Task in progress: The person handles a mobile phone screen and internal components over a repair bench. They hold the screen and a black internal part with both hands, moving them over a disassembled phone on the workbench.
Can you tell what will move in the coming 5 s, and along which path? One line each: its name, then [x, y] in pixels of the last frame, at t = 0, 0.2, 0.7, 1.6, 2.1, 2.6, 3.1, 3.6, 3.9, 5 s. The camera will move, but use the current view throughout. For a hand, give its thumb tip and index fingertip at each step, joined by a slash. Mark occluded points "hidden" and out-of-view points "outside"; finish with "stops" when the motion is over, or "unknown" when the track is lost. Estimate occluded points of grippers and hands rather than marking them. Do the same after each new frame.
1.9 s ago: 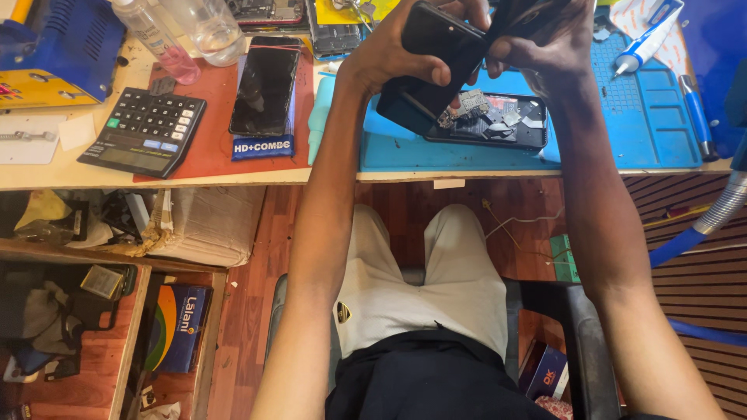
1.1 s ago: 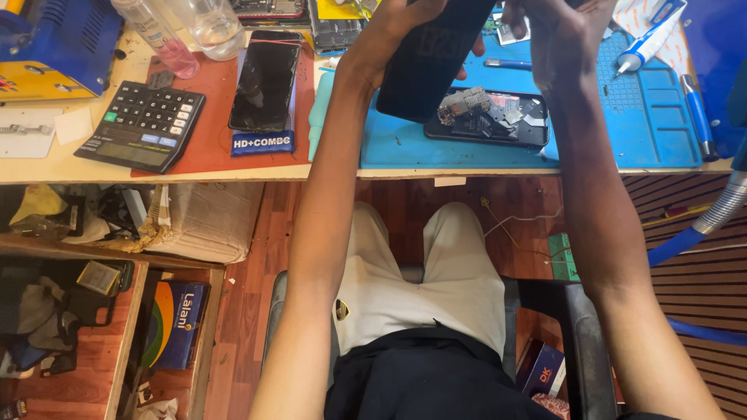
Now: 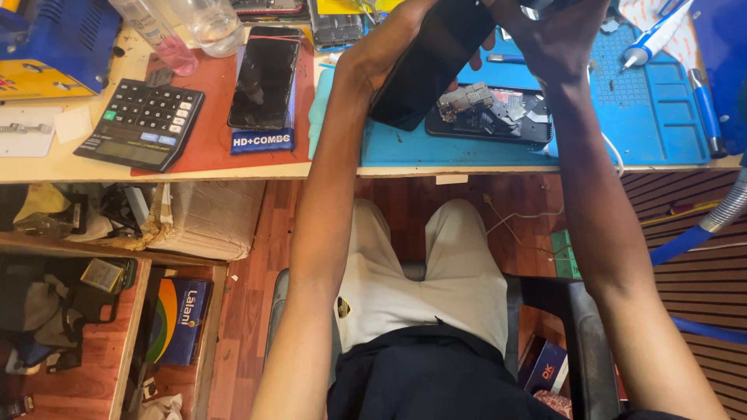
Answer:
thin black sheet with gold lettering: [539, 5] [542, 1] [545, 3] [551, 6] outside outside outside [534, 0] outside outside
left hand: outside/[485, 30] outside/[486, 29] outside/[484, 26] outside/[482, 43] outside/[481, 18] outside/[482, 22] outside/[489, 28] outside/[485, 38] outside outside/[490, 27]
right hand: [493, 3]/outside [492, 3]/[507, 1] outside/[515, 4] [490, 5]/outside [487, 2]/outside [483, 7]/outside [479, 5]/outside [474, 7]/outside [473, 9]/outside [482, 2]/outside

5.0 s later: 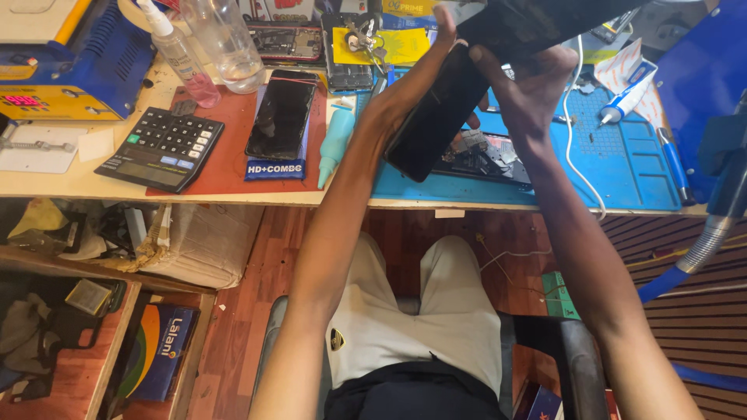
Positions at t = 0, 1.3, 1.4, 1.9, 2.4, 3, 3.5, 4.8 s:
black smartphone: [438, 112] [439, 105] [440, 105] [437, 102] [445, 102] [444, 77] [445, 83] [445, 83]
thin black sheet with gold lettering: [549, 16] [559, 69] [559, 67] [534, 37] [547, 34] [573, 31] [598, 18] [602, 51]
left hand: [435, 14]/[484, 77] [463, 36]/[487, 72] [465, 39]/[487, 77] [465, 36]/[484, 74] [468, 46]/[492, 76] outside/[482, 20] outside/[489, 16] [438, 11]/[487, 26]
right hand: [477, 56]/[488, 41] [484, 54]/[489, 44] [486, 57]/[491, 48] [488, 55]/[502, 33] [497, 44]/[506, 35] [520, 31]/[532, 19] [510, 35]/[524, 21] [505, 43]/[547, 18]

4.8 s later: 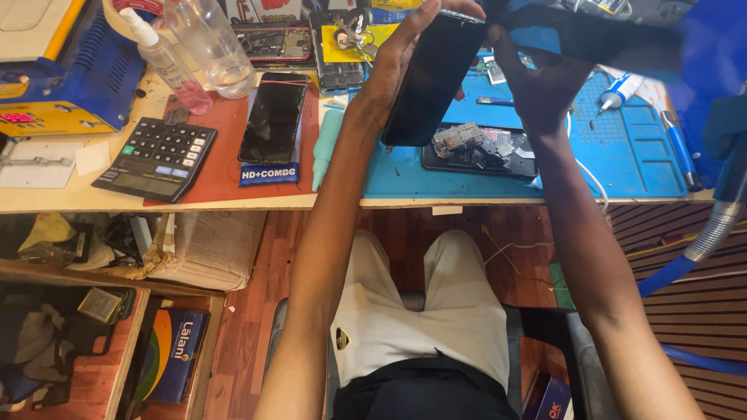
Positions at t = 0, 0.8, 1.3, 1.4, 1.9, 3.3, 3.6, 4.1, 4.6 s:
thin black sheet with gold lettering: [595, 39] [526, 27] [540, 23] [544, 22] [590, 23] [550, 68] [534, 43] [556, 50] [537, 22]
left hand: [423, 5]/[475, 18] [437, 15]/[466, 45] [427, 11]/[478, 30] [426, 13]/[477, 31] [427, 4]/[477, 26] [436, 9]/[467, 40] [431, 12]/[465, 40] [435, 12]/[460, 45] [437, 21]/[468, 49]
right hand: [495, 35]/[538, 7] [493, 38]/[529, 15] [494, 41]/[508, 24] [494, 40]/[513, 20] [504, 34]/[531, 14] [481, 44]/[485, 33] [485, 45]/[492, 33] [488, 47]/[489, 33] [495, 45]/[515, 16]

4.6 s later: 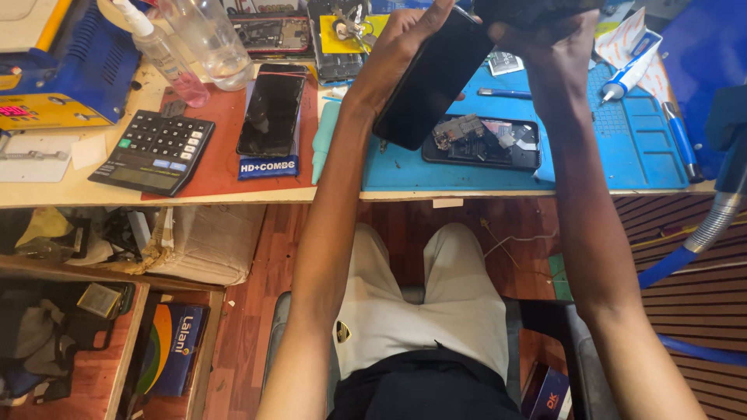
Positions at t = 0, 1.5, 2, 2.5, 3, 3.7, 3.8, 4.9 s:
black smartphone: [434, 78] [449, 66] [438, 74] [422, 73] [431, 68] stops
thin black sheet with gold lettering: [539, 10] [492, 10] [484, 6] [476, 1] outside outside outside [506, 5]
left hand: [438, 10]/[468, 39] [486, 67]/[442, 14] [472, 67]/[439, 14] [456, 63]/[426, 31] [469, 60]/[428, 16] [460, 63]/[428, 17] [464, 63]/[434, 18] [465, 68]/[438, 22]
right hand: [496, 35]/[517, 5] [483, 22]/[490, 16] [491, 17]/[484, 22] [468, 32]/[468, 26] [456, 26]/outside [453, 33]/[464, 6] [458, 37]/outside [470, 32]/outside

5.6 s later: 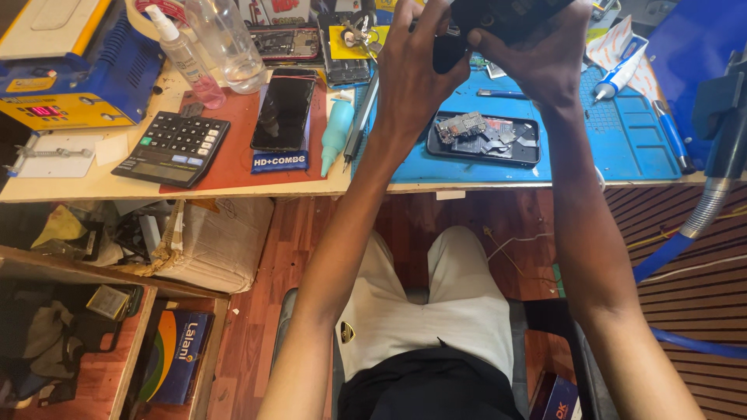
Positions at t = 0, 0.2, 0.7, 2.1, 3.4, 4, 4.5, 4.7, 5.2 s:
black smartphone: [446, 55] [446, 55] [446, 51] [450, 52] [418, 79] [406, 88] [411, 90] stops
thin black sheet with gold lettering: [514, 15] [514, 16] [515, 19] [555, 39] [539, 37] [523, 36] [505, 40] [506, 44] [517, 20]
left hand: [469, 53]/outside [470, 50]/[451, 4] [466, 48]/[447, 6] [467, 43]/[450, 2] [450, 58]/[426, 21] [419, 56]/[425, 49] [424, 54]/[423, 39] [423, 50]/[427, 41] [417, 41]/[429, 11]
right hand: [471, 38]/[496, 14] [470, 38]/[490, 12] [476, 40]/[496, 21] [472, 49]/[504, 21] [453, 49]/[488, 24] [443, 44]/[471, 21] [448, 40]/[462, 24] [448, 40]/[463, 26] [445, 45]/[461, 20]

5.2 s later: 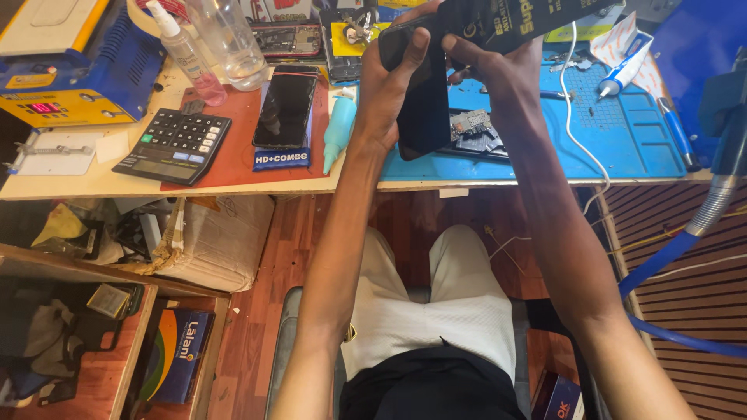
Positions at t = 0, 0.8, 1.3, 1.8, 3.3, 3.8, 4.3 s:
black smartphone: [420, 89] [420, 90] [414, 85] [405, 75] [406, 55] [385, 38] [395, 44]
thin black sheet with gold lettering: [523, 18] [527, 30] [520, 41] [517, 49] [525, 36] stops
left hand: [425, 38]/[436, 9] [417, 35]/[431, 13] [404, 27]/[421, 16] [393, 16]/outside [351, 23]/[410, 13] [332, 24]/[394, 0] [338, 20]/outside
right hand: [451, 43]/[467, 18] [449, 66]/[466, 40] [445, 82]/[456, 62] [446, 97]/[455, 75] [444, 68]/[453, 56] [445, 74]/[456, 64] [444, 81]/[456, 71]

